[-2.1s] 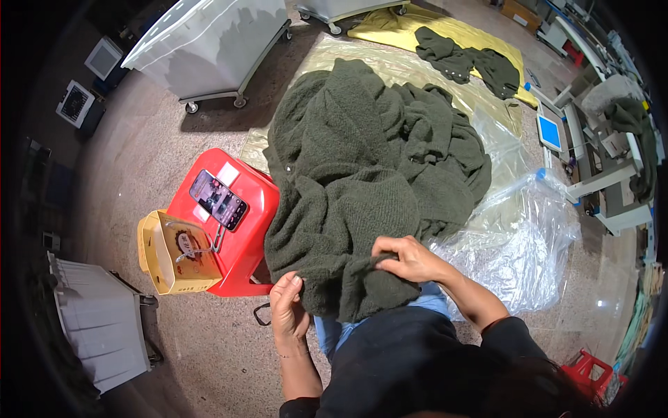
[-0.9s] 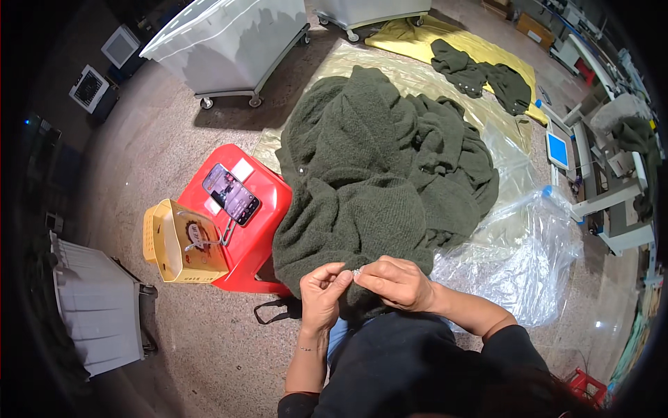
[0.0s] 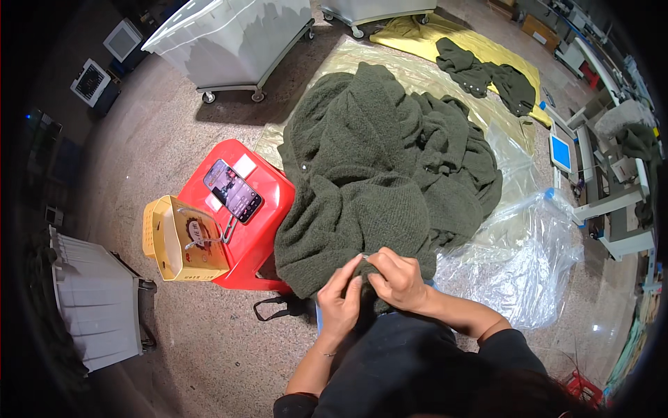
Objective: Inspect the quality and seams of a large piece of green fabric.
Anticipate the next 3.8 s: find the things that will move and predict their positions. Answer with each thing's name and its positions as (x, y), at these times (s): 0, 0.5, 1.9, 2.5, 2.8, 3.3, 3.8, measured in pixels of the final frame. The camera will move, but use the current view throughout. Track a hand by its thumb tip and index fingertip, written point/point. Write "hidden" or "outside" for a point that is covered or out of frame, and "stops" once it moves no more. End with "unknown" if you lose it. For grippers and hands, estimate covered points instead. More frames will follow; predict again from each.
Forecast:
left hand: (359, 280)/(357, 268) (348, 278)/(345, 276) (351, 282)/(346, 272) (327, 264)/(326, 257) (285, 261)/(282, 254) (295, 280)/(299, 269) (345, 276)/(346, 266)
right hand: (375, 274)/(375, 267) (358, 276)/(361, 267) (353, 264)/(355, 264) (354, 280)/(354, 275) (375, 289)/(371, 281) (428, 250)/(417, 239) (378, 288)/(372, 281)

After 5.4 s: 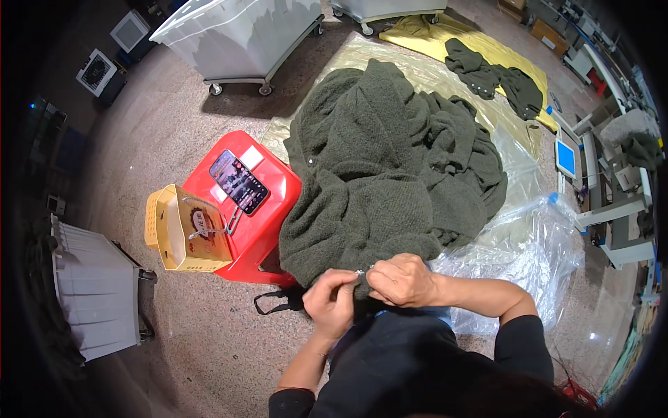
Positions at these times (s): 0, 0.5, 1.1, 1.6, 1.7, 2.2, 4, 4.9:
dark green knit cardigan: (357, 230) (358, 229) (357, 228) (357, 228) (356, 228) (356, 229) hidden (394, 285)
left hand: (354, 279)/(354, 277) (354, 273)/(353, 273) (363, 278)/(359, 272) (349, 274)/(348, 270) (353, 276)/(351, 270) (347, 269)/(345, 259) unknown
right hand: (373, 286)/(382, 281) (372, 285)/(370, 273) (378, 275)/(380, 268) (371, 268)/(365, 250) (361, 272)/(363, 265) (357, 269)/(364, 268) outside (424, 230)/(422, 217)

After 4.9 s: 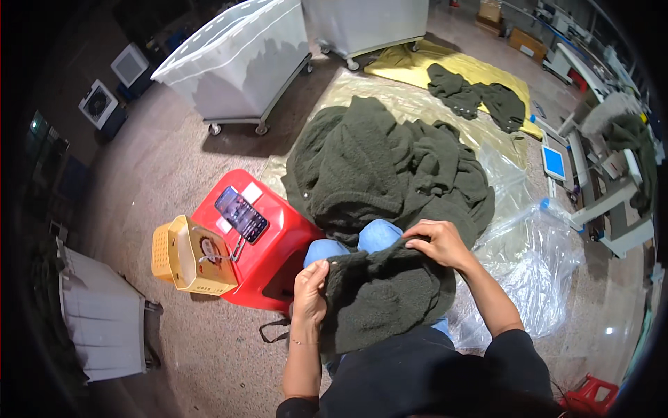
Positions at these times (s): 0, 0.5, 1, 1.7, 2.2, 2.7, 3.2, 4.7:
dark green knit cardigan: (384, 298) (363, 300) stops
left hand: (326, 263)/(333, 266) (354, 257)/(359, 258) (354, 262)/(358, 263) (354, 281)/(354, 277) (356, 280)/(355, 269) (345, 284)/(344, 279) (348, 284)/(347, 276) (315, 291)/(313, 289)
right hand: (408, 247)/(405, 235) (392, 270)/(386, 264) (377, 273)/(368, 264) (371, 287)/(368, 276) (369, 281)/(368, 271) (358, 275)/(354, 260) (349, 266)/(353, 266) (361, 265)/(363, 266)

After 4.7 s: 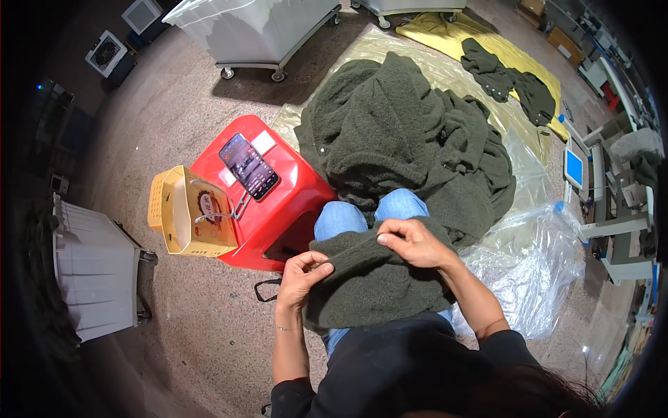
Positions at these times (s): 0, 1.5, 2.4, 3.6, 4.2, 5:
dark green knit cardigan: (378, 279) (377, 278) (378, 276) (558, 24) (526, 91) (526, 91)
dark green knit cardigan: (388, 125) (388, 125) (388, 125) (388, 125) (386, 118) (421, 190)
left hand: (325, 262)/(322, 259) (329, 257)/(334, 253) (292, 266)/(294, 264) (361, 280)/(360, 278) (364, 176)/(356, 156) (277, 245)/(281, 230)
right hand: (381, 240)/(382, 241) (379, 250)/(379, 242) (431, 253)/(426, 238) (548, 49)/(557, 30) (415, 175)/(418, 158) (494, 173)/(492, 164)

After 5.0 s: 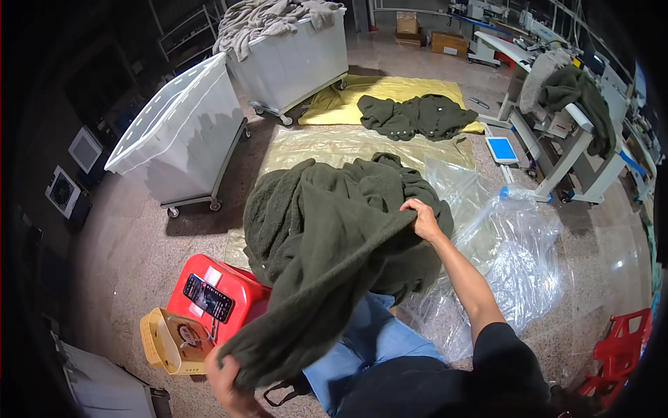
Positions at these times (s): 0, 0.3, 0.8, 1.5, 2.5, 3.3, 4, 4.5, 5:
dark green knit cardigan: (329, 272) (318, 345) (332, 324) (322, 312) (315, 308) (320, 309) (321, 322) (319, 311) (320, 309)
left hand: (234, 348)/(235, 337) (178, 388)/(174, 382) (272, 372)/(270, 367) (312, 346)/(308, 338) (308, 345)/(308, 338) (314, 351)/(308, 347) (307, 351)/(310, 353) (312, 350)/(309, 347) (317, 346)/(313, 343)
right hand: (406, 217)/(400, 210) (439, 313)/(426, 290) (444, 220)/(435, 206) (328, 341)/(318, 335) (333, 362)/(318, 356) (328, 350)/(325, 344) (343, 301)/(338, 293) (318, 338)/(324, 336) (314, 331)/(318, 331)

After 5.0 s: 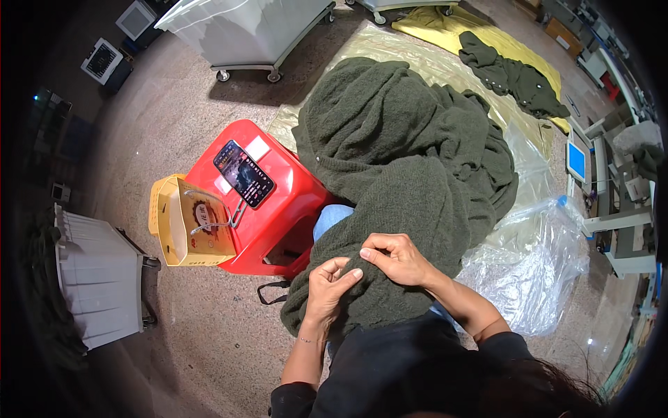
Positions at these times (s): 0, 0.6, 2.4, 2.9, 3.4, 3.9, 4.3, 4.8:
left hand: (359, 272)/(355, 267) (343, 253)/(342, 245) (353, 273)/(356, 265) (363, 272)/(364, 260) (360, 273)/(362, 267) (357, 267)/(356, 262) (363, 263)/(361, 256) (332, 264)/(333, 256)
right hand: (364, 255)/(367, 255) (356, 269)/(365, 266) (378, 284)/(375, 274) (391, 268)/(383, 255) (387, 274)/(382, 265) (375, 264)/(369, 245) (368, 257)/(375, 256) (405, 257)/(404, 248)

